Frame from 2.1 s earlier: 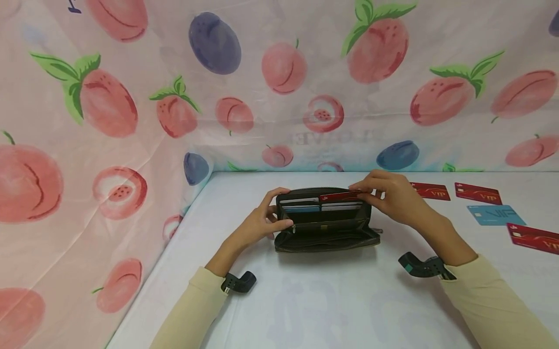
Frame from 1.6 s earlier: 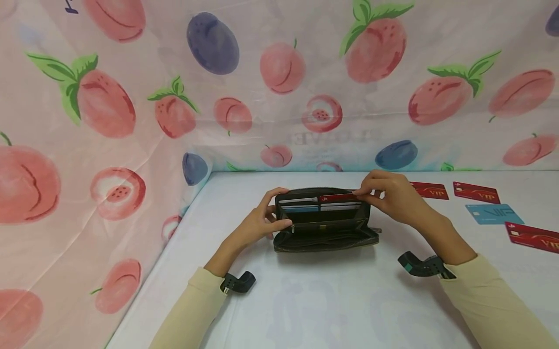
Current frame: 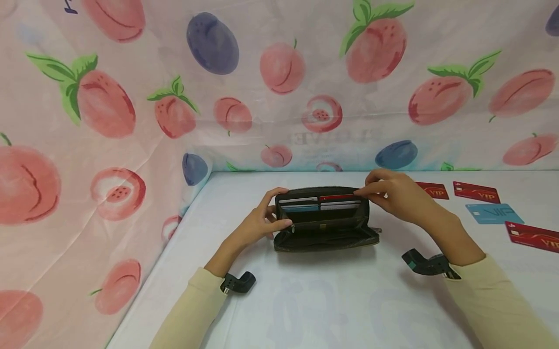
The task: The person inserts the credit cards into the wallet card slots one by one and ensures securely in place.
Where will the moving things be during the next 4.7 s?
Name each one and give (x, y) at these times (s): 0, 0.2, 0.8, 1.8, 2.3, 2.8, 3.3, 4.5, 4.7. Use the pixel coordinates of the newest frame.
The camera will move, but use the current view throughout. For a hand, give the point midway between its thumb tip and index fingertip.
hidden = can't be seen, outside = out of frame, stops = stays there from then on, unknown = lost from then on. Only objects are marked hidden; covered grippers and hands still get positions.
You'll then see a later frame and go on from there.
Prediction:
left hand: (290, 206) (290, 206) (290, 206) (292, 207) (290, 218) (299, 221) (298, 229) stops
right hand: (363, 196) (375, 188) (413, 172) (430, 189) (433, 188) (438, 185) (436, 186) stops

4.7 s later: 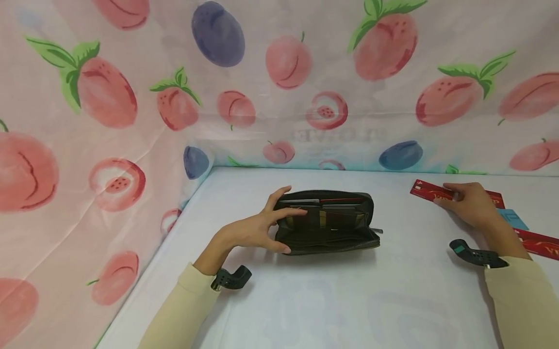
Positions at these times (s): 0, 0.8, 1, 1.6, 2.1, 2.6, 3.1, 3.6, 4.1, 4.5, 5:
red VIP card: (432, 192) (434, 189) (431, 185) (416, 169) (393, 167) (359, 184) (332, 212) (322, 228) (316, 234) (311, 238) (303, 240)
right hand: (439, 192) (449, 186) (446, 181) (430, 164) (410, 163) (373, 180) (346, 207) (335, 225) (331, 234) (325, 242) (320, 247)

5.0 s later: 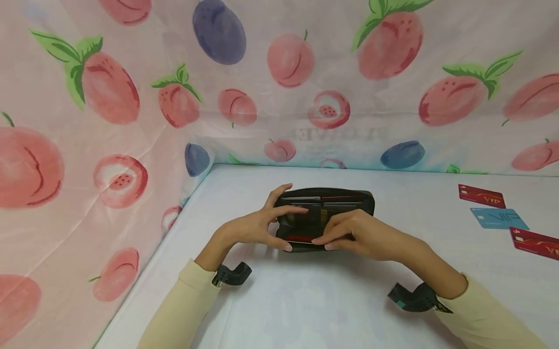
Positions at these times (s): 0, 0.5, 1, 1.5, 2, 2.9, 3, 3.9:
right hand: (322, 247) (315, 249) (315, 246) (315, 243) (319, 236) stops

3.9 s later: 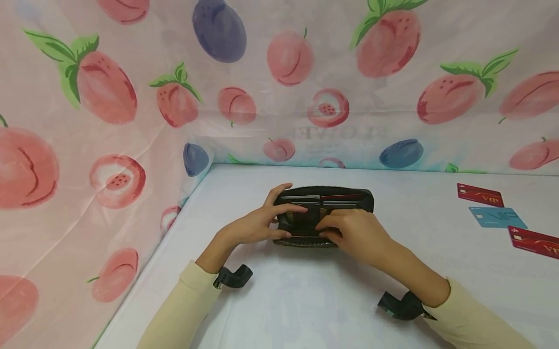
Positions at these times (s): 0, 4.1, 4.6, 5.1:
red VIP card: (536, 242) hidden hidden (505, 212)

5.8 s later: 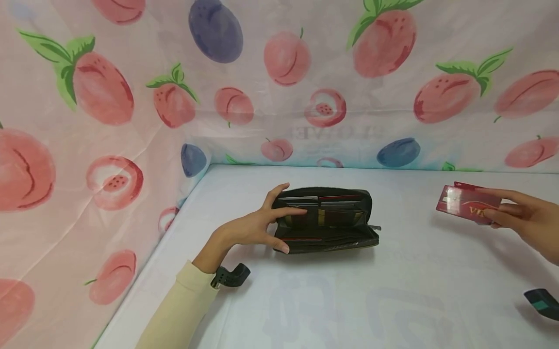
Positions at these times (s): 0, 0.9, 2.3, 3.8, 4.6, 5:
red VIP card: (468, 205) (408, 194) (357, 227) (346, 238) stops
right hand: (481, 199) (427, 191) (373, 226) (362, 244) (361, 228) (358, 229)

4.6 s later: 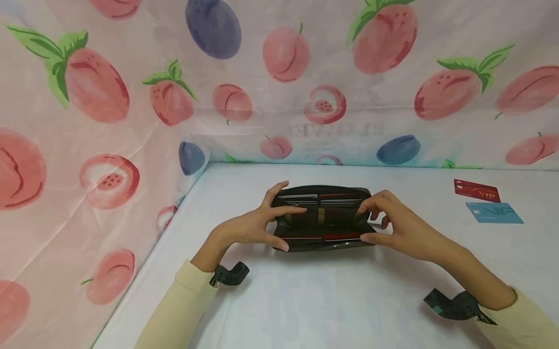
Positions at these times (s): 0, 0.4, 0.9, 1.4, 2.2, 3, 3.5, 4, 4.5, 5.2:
right hand: (361, 226) (358, 228) (355, 228) (355, 227) (354, 226) (354, 225) (353, 225) (353, 225) (359, 218) (450, 182)

